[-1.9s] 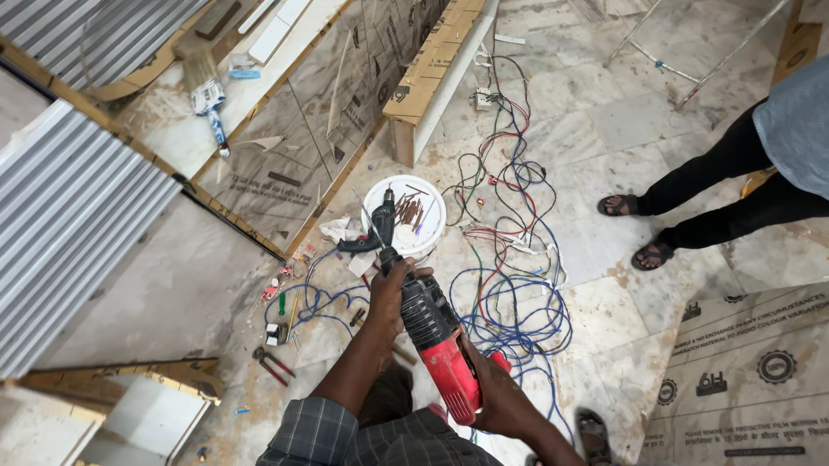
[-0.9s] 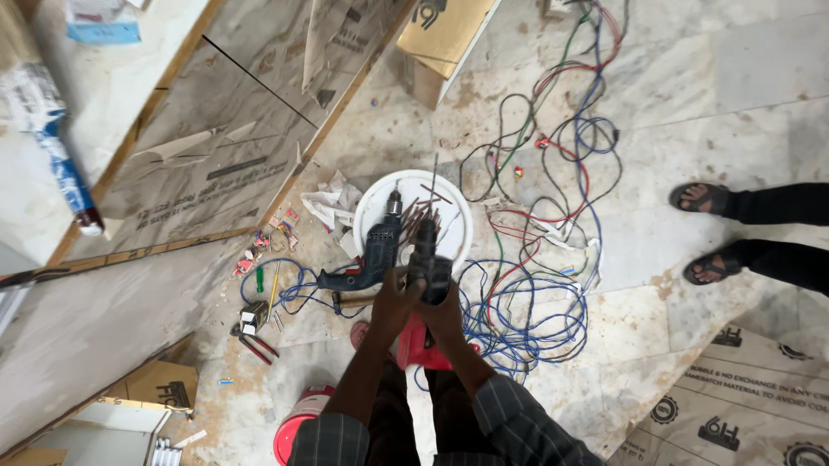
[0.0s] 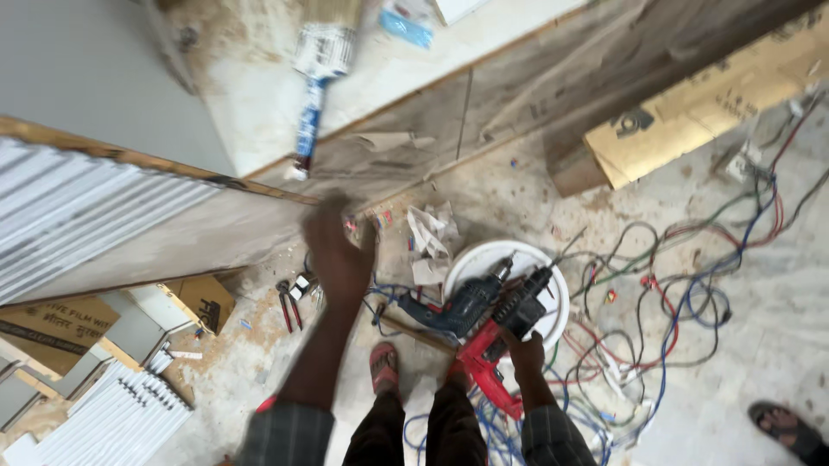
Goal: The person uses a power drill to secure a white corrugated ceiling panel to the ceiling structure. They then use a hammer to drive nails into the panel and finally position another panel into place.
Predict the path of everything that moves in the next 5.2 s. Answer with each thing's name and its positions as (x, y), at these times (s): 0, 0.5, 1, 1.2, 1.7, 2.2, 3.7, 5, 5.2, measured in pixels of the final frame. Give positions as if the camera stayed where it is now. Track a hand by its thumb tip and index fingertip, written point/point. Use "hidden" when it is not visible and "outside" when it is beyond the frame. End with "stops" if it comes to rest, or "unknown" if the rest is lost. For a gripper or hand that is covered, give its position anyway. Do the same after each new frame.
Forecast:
red and black hammer drill: (503, 330) (448, 365) stops
wide paintbrush with blue handle: (320, 65) (347, 189) (279, 219) (42, 241) (207, 90) outside outside outside (93, 226)
left hand: (371, 228)/(347, 205) (351, 296)/(325, 282) outside outside outside outside outside (95, 419)/(99, 388) (91, 422)/(95, 390)
right hand: (501, 327)/(529, 326) (375, 315)/(371, 265) (220, 293)/(225, 280) outside (56, 170)/(8, 157) outside outside outside (49, 347)/outside

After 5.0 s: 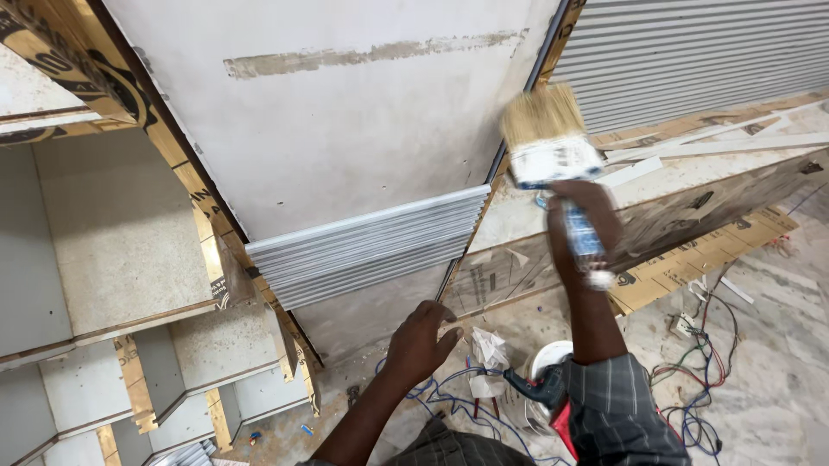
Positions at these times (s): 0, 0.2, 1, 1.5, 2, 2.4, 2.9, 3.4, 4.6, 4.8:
wide paintbrush with blue handle: (562, 179) (515, 225) (507, 216) (426, 214) (306, 293) (318, 281) (396, 218) (268, 208) (305, 217) (361, 210)
left hand: (459, 334)/(449, 321) (463, 333)/(454, 319) (459, 347)/(449, 332) (431, 350)/(421, 333) (438, 348)/(425, 329) (437, 359)/(429, 342) (414, 344)/(406, 331) (402, 304)/(392, 291) (404, 345)/(394, 337) (395, 338)/(388, 327)
right hand: (549, 199)/(555, 188) (507, 267)/(498, 255) (480, 229)/(487, 221) (425, 275)/(411, 261) (331, 343)/(317, 339) (337, 350)/(310, 329) (398, 201)/(400, 202) (252, 199)/(270, 205) (325, 201)/(323, 207) (360, 198)/(369, 197)

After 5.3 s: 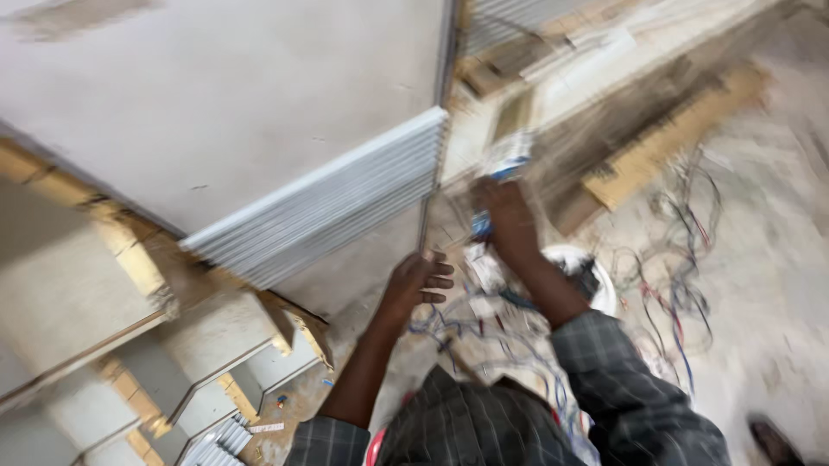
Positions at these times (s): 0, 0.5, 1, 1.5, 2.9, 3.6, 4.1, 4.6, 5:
red and black hammer drill: (582, 281) (582, 281) (582, 281) (582, 281) (625, 267) (625, 258) (620, 257) (630, 239) (630, 239)
wide paintbrush with blue handle: (501, 166) (489, 303) (535, 278) (445, 156) hidden hidden (446, 172) stops
ball-peen hammer with wooden handle: (457, 360) (457, 360) (457, 360) (478, 350) hidden (498, 348) stops
left hand: (432, 261)/(441, 263) (492, 350)/(490, 344) (537, 340)/(535, 319) (475, 195)/(464, 185) (580, 262)/(578, 255) (586, 253)/(583, 245) (589, 239)/(582, 234) (590, 254)/(587, 249) (594, 254)/(589, 251)
right hand: (485, 223)/(475, 194) (508, 329)/(516, 314) (531, 316)/(540, 305) (532, 344)/(535, 335) (598, 285)/(618, 292) (592, 276)/(617, 283) (586, 274)/(620, 278) (592, 264)/(585, 266) (600, 270)/(594, 269)

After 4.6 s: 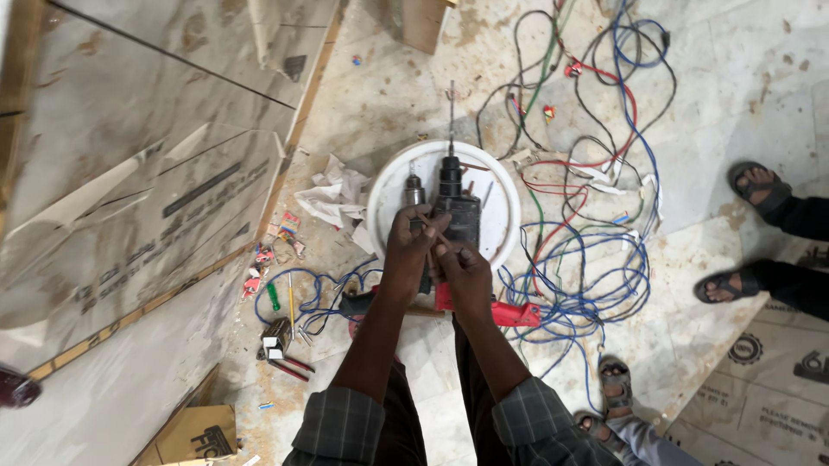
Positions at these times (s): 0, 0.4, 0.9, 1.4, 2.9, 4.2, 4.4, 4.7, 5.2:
ball-peen hammer with wooden handle: (421, 311) (421, 311) (421, 311) (421, 311) (421, 311) (410, 439) (392, 449) outside outside
bunch of small wooden wall plugs: (429, 239) (446, 236) (445, 218) (425, 234) (360, 423) outside hidden hidden hidden
left hand: (431, 229)/(426, 211) (438, 222)/(435, 200) (432, 202)/(438, 183) (414, 219)/(416, 200) (354, 414)/(363, 406) outside unknown
right hand: (441, 247)/(435, 248) (460, 242)/(454, 235) (481, 222)/(478, 215) (481, 223)/(477, 218) (433, 407)/(436, 396) outside outside unknown

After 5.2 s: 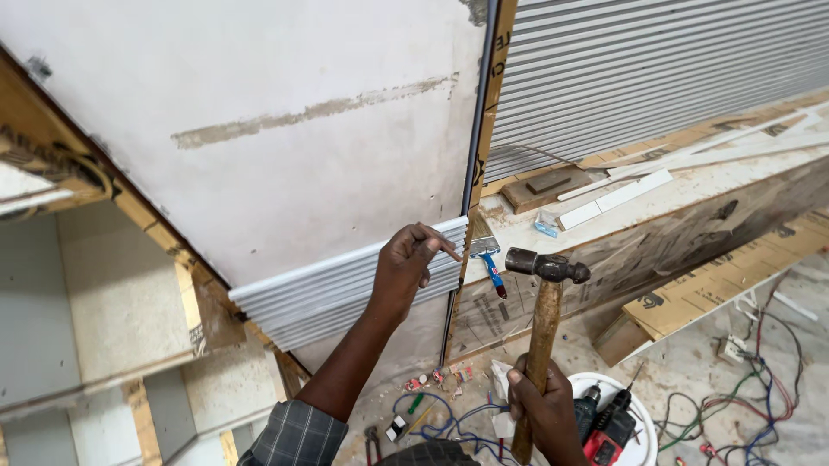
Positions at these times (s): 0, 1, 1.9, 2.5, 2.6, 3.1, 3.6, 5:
ball-peen hammer with wooden handle: (540, 347) (537, 290) (446, 362) (443, 361) (441, 356) (438, 345) (435, 336) (422, 347)
bunch of small wooden wall plugs: (440, 246) (491, 298) (445, 215) (450, 223) (449, 221) (447, 223) (444, 225) (440, 227)
left hand: (437, 239)/(440, 244) (498, 316)/(494, 281) (443, 211)/(447, 214) (443, 211)/(447, 217) (444, 211)/(449, 217) (441, 214)/(439, 214) (441, 215)/(434, 207) (436, 219)/(436, 215)
right hand: (516, 377)/(518, 377) (511, 328)/(529, 323) (411, 346)/(411, 353) (406, 348)/(411, 346) (408, 347)/(411, 341) (408, 339)/(410, 335) (406, 317)/(398, 325) (405, 326)/(390, 331)

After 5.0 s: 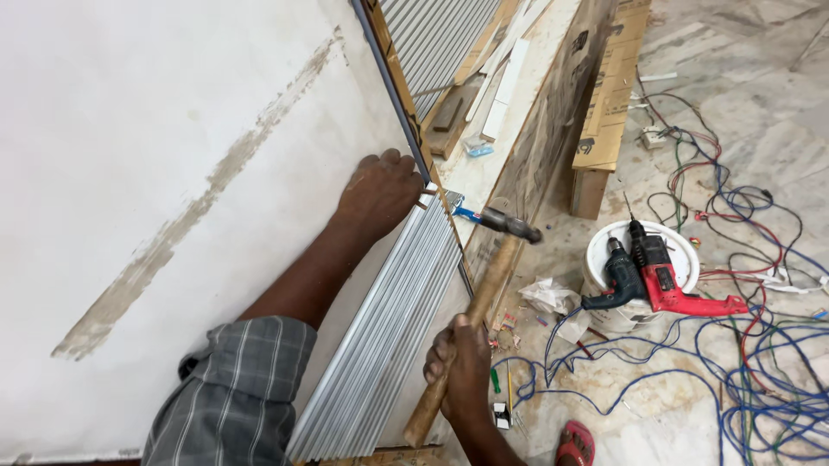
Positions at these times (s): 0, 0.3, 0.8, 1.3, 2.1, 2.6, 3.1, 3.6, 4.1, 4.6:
ball-peen hammer with wooden handle: (475, 317) (460, 295) (452, 289) (520, 305) (504, 307) (409, 285) (431, 271) (485, 274) (511, 294) (398, 277)
bunch of small wooden wall plugs: (422, 201) (426, 202) (405, 189) (388, 181) (390, 179) (393, 173) (390, 174) (389, 169) (389, 171) (393, 165)
left hand: (413, 196)/(408, 192) (413, 194)/(407, 190) (396, 178)/(389, 169) (377, 165)/(368, 161) (377, 162)/(369, 160) (379, 159)/(372, 155) (377, 158)/(373, 152) (377, 154)/(371, 151) (376, 156)/(370, 153) (378, 150)/(376, 147)
right hand: (466, 315)/(456, 330) (444, 301)/(440, 317) (443, 296)/(437, 309) (471, 296)/(457, 306) (454, 293)/(439, 303) (426, 290)/(420, 291) (434, 275)/(425, 285) (452, 277)/(448, 282) (460, 283)/(441, 288) (429, 277)/(420, 278)

